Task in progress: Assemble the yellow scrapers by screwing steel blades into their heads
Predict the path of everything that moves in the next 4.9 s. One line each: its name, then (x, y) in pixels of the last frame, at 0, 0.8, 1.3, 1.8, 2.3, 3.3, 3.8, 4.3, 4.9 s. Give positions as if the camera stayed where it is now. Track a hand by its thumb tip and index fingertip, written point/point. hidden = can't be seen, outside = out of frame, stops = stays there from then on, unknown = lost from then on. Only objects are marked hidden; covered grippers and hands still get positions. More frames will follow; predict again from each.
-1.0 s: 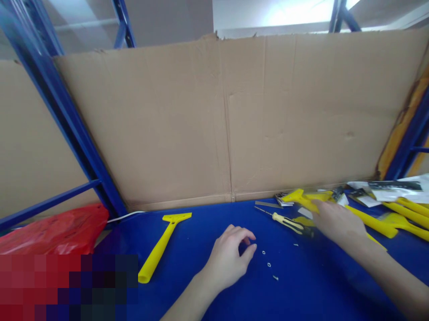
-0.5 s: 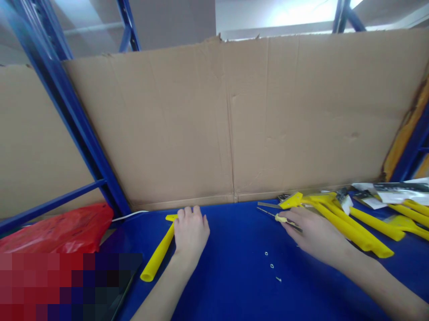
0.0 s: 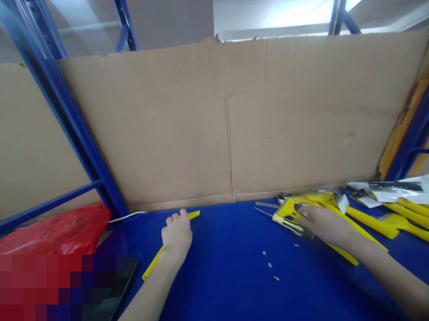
yellow scraper with fitted blade: (315, 232) (335, 222) (335, 227) (335, 236) stops
yellow scraper handle: (168, 243) (218, 252) (223, 253) (225, 255) (228, 256) (229, 259) stops
steel blade: (267, 204) (267, 204) (266, 205) (269, 208) (273, 199) (264, 210) (257, 219) (255, 219) (262, 214)
left hand: (181, 224)/(184, 217) (224, 222)/(225, 217) (232, 220)/(234, 218) (234, 224)/(233, 218) (238, 226)/(236, 219) (240, 229)/(236, 219) (242, 229)/(236, 218) (245, 233)/(238, 220) (245, 233)/(238, 222)
right hand: (301, 216)/(300, 218) (312, 207)/(308, 206) (271, 208)/(270, 202) (271, 211)/(271, 207) (272, 199)/(268, 196) (265, 209)/(263, 211) (257, 219)/(252, 213) (256, 219)/(252, 210) (260, 212)/(259, 206)

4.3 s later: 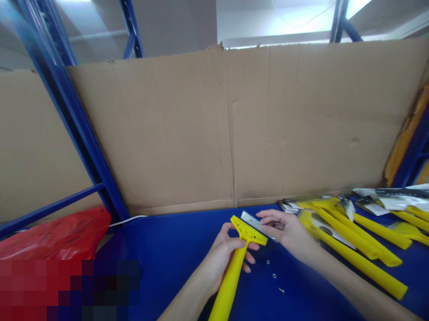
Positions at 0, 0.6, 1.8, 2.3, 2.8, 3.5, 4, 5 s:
yellow scraper handle: (233, 267) (235, 269) (243, 272) (250, 274) (260, 276) (265, 276) (261, 276) (260, 277)
steel blade: (259, 226) (266, 221) (260, 218) (254, 227) (249, 231) (249, 233) (248, 231) (246, 228)
left hand: (248, 241)/(241, 226) (248, 240)/(241, 228) (250, 237)/(243, 229) (255, 243)/(248, 228) (246, 228)/(249, 233) (244, 231)/(246, 236) (239, 228)/(242, 232) (235, 227)/(236, 229)
right hand: (260, 226)/(254, 216) (263, 219)/(263, 212) (261, 223)/(255, 212) (257, 228)/(251, 225) (253, 229)/(252, 232) (255, 229)/(256, 233) (254, 224)/(253, 232) (255, 220)/(256, 229)

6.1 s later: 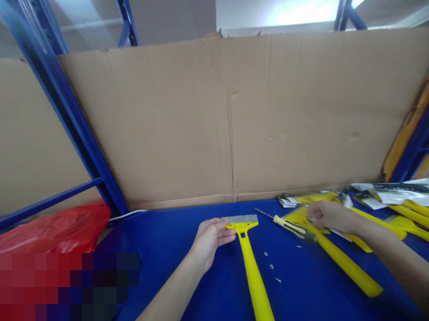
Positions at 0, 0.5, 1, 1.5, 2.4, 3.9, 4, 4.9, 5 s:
yellow clamp plate: hidden hidden (316, 187) (269, 206) (267, 197) (242, 223) (241, 224) (239, 230) (240, 230)

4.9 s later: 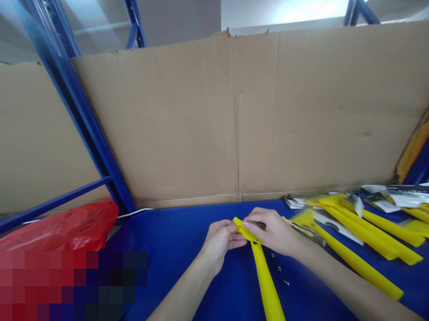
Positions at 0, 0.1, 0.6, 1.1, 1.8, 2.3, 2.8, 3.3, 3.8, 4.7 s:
yellow scraper handle: (261, 267) (261, 268) (262, 268) (260, 269) (260, 269) (262, 271) (263, 268) (261, 265) (269, 242) (267, 250)
steel blade: hidden hidden hidden hidden hidden hidden (245, 219) hidden hidden (258, 202)
yellow clamp plate: (246, 231) (247, 231) (252, 225) (251, 225) (253, 228) (255, 234) (254, 228) (248, 222) hidden hidden
small steel nut: (273, 255) (273, 255) (273, 255) (273, 255) (273, 255) (273, 255) (273, 255) (273, 255) (259, 240) (237, 215)
left hand: (238, 226)/(240, 226) (239, 226)/(239, 226) (239, 224)/(242, 225) (241, 225)/(243, 223) (234, 223)/(237, 213) (243, 225)/(242, 220) (242, 221)/(246, 226) (237, 219)/(240, 221) (250, 234)/(254, 232) (241, 214)/(238, 216)
right hand: (245, 222)/(242, 229) (245, 229)/(240, 227) (250, 227)/(243, 223) (249, 226)/(240, 220) (251, 230)/(241, 222) (252, 228)/(247, 227) (252, 224)/(249, 224) (255, 218)/(256, 222) (263, 204)/(265, 207) (260, 207)/(260, 210)

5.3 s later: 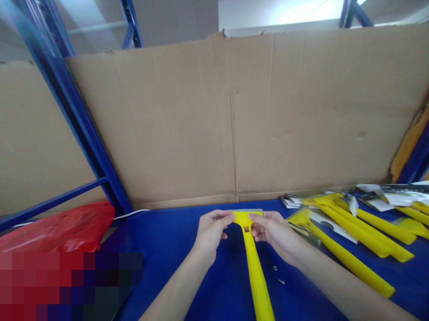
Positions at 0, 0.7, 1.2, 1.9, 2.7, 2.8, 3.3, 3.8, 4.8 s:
yellow scraper handle: (254, 261) (269, 254) (269, 230) (227, 196) (229, 197) (230, 197) (239, 194) (239, 193) (236, 192)
steel blade: (247, 210) (250, 209) (247, 214) (244, 220) (246, 222) (247, 223) hidden hidden hidden
yellow clamp plate: hidden hidden hidden (240, 214) (243, 217) (244, 217) (250, 217) stops
small steel screw: hidden hidden hidden (303, 249) (271, 233) (258, 232) (244, 226) hidden hidden
left hand: (235, 214)/(233, 214) (237, 221)/(244, 214) (241, 227)/(248, 224) (237, 224)/(238, 223) (240, 227)/(240, 225) (240, 227)/(241, 225) (246, 227)/(247, 228) (250, 227)/(247, 228) (252, 225)/(246, 226)
right hand: (246, 216)/(246, 221) (255, 212)/(255, 215) (257, 213)/(263, 219) (281, 216)/(287, 219) (275, 234)/(273, 239) (259, 230)/(260, 238) (245, 224)/(246, 235) (246, 225)/(242, 225) (244, 224)/(243, 233)

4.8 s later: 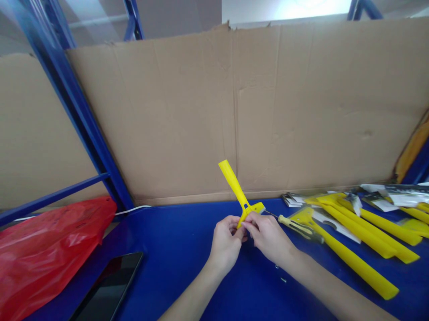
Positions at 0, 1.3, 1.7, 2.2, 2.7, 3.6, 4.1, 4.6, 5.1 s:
yellow scraper handle: (238, 190) (235, 192) (233, 193) (236, 192) (237, 191) (229, 194) (229, 198) (222, 194) (219, 190)
yellow clamp plate: (251, 212) (252, 214) (250, 213) (252, 213) (252, 213) (248, 214) (250, 215) (241, 213) (235, 209)
left hand: (254, 223)/(247, 223) (259, 226)/(249, 225) (256, 227)/(249, 226) (257, 226)/(249, 226) (259, 228)/(250, 225) (253, 226)/(250, 224) (257, 229)/(252, 229) (243, 225)/(241, 223) (235, 222)/(234, 220)
right hand: (246, 222)/(244, 231) (247, 220)/(247, 229) (245, 224)/(247, 231) (248, 226)/(250, 228) (247, 224)/(249, 229) (247, 223)/(257, 220) (248, 224)/(256, 220) (284, 222)/(283, 219) (289, 227)/(278, 219)

